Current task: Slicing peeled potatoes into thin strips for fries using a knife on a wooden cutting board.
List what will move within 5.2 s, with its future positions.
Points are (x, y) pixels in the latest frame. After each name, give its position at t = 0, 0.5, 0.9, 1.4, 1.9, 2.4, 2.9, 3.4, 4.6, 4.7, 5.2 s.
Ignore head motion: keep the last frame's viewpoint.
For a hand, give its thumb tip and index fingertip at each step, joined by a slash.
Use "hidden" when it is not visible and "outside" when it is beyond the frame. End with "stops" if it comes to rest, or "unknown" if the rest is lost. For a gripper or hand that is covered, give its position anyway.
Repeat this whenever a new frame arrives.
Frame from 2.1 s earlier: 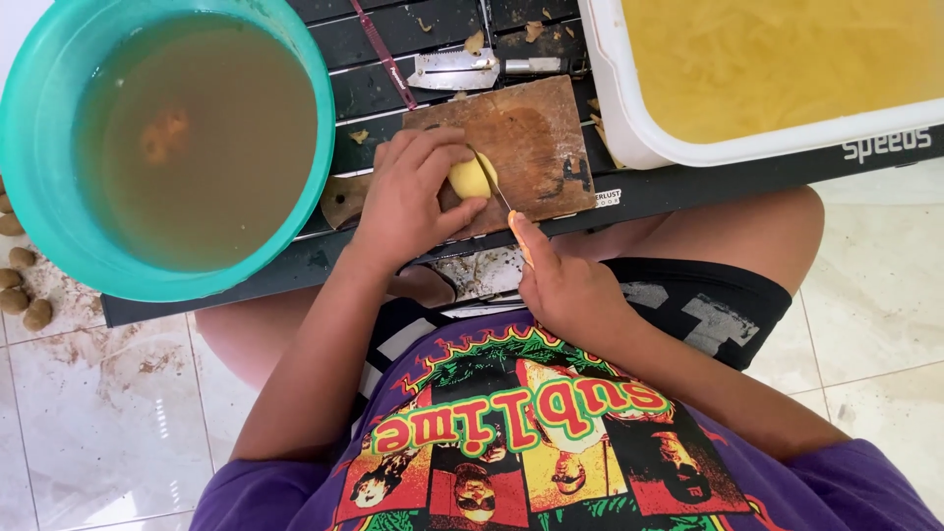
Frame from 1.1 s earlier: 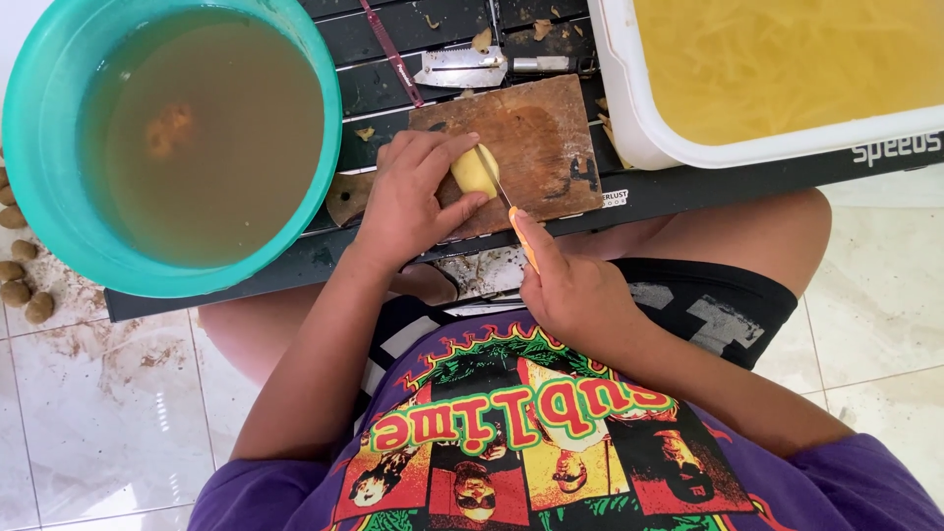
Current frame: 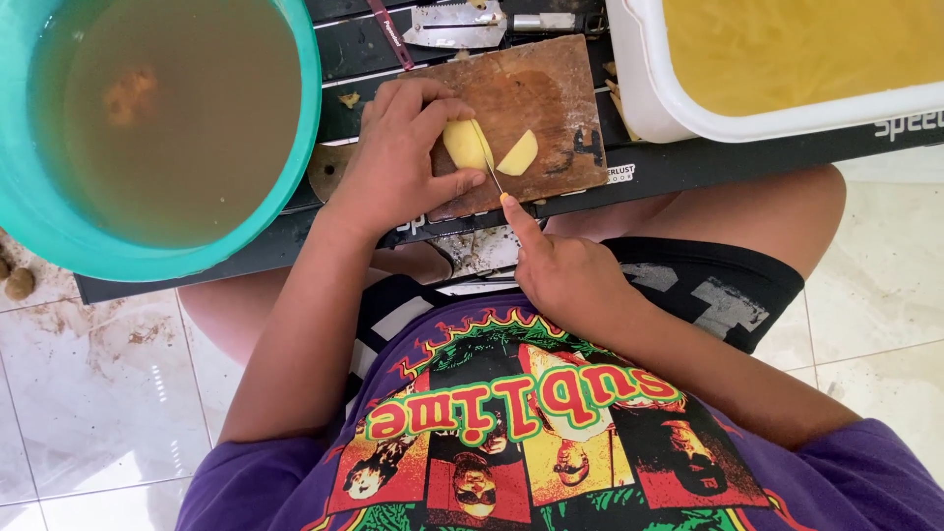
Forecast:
orange-handled knife: (501, 192) (506, 184) (504, 179) (503, 186) (510, 175) (502, 183) stops
left hand: (474, 180)/(469, 117) (480, 179)/(461, 120) (473, 170)/(459, 133) (475, 169)/(458, 131) (475, 167)/(460, 135) (477, 167)/(461, 122) (475, 173)/(466, 114) (476, 170)/(466, 113) (469, 165)/(453, 114) (470, 165)/(457, 108) (464, 162)/(461, 105)
right hand: (524, 262)/(517, 199) (531, 246)/(522, 184) (527, 252)/(518, 184) (525, 256)/(516, 189) (530, 250)/(526, 177) (527, 255)/(516, 186) (523, 256)/(520, 187) (518, 258)/(514, 195) (522, 253)/(513, 183) stops

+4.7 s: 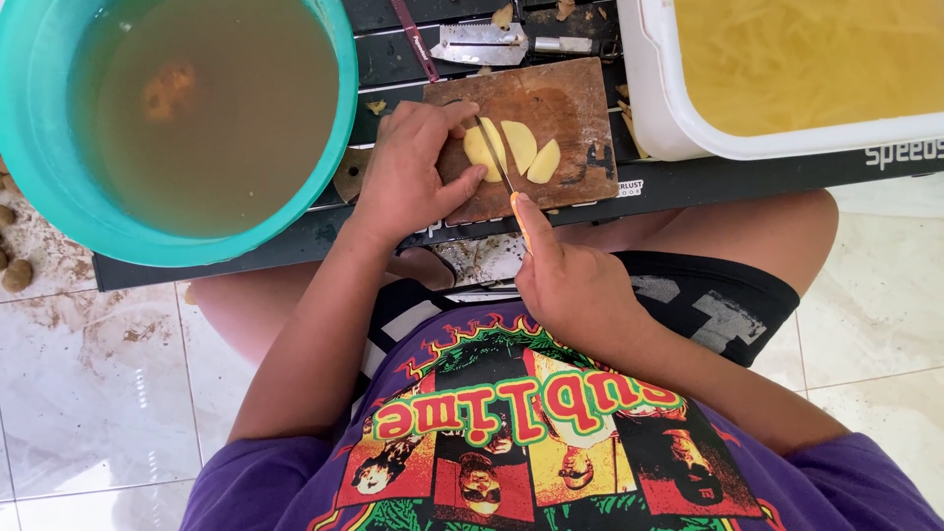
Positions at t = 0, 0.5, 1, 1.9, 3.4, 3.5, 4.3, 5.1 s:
orange-handled knife: (510, 190) (511, 193) (510, 199) (528, 180) (504, 187) stops
left hand: (484, 173)/(475, 118) (479, 170)/(480, 116) (476, 170)/(481, 117) (478, 167)/(473, 134) (480, 173)/(469, 146) stops

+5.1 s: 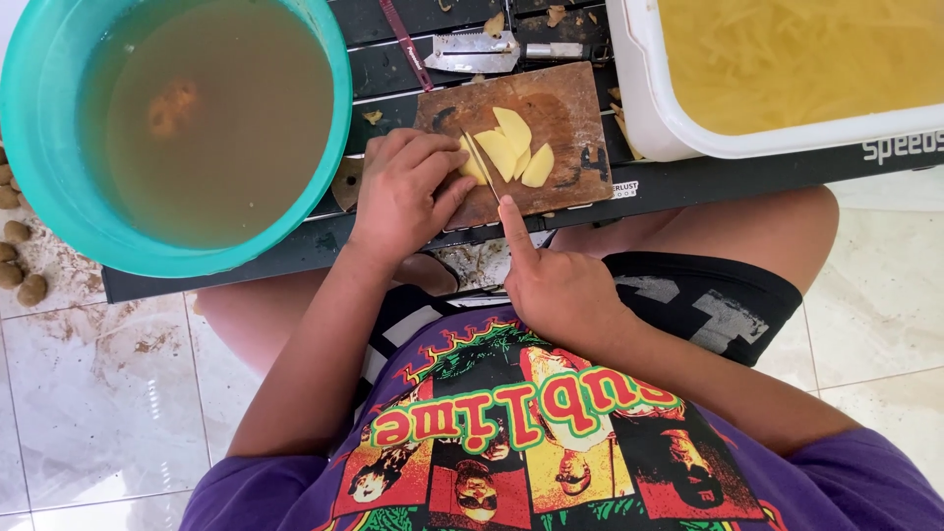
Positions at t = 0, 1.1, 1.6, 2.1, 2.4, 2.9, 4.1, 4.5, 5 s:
peeled potato piece: (469, 161) (470, 160) (466, 159) (466, 163) (468, 162) (470, 164) (448, 181) stops
left hand: (474, 175)/(467, 161) (473, 174)/(466, 158) (473, 174)/(461, 161) (473, 173)/(460, 164) (472, 171)/(461, 164) (475, 173)/(469, 151) (450, 186)/(454, 178) (438, 183)/(455, 161) (450, 196)/(440, 173)
right hand: (521, 264)/(508, 195) (515, 260)/(504, 194) (529, 248)/(519, 184) (525, 254)/(508, 189) (522, 257)/(505, 190) (527, 252)/(517, 191) (533, 247)/(519, 187) (530, 253)/(516, 192) (532, 256)/(508, 206)

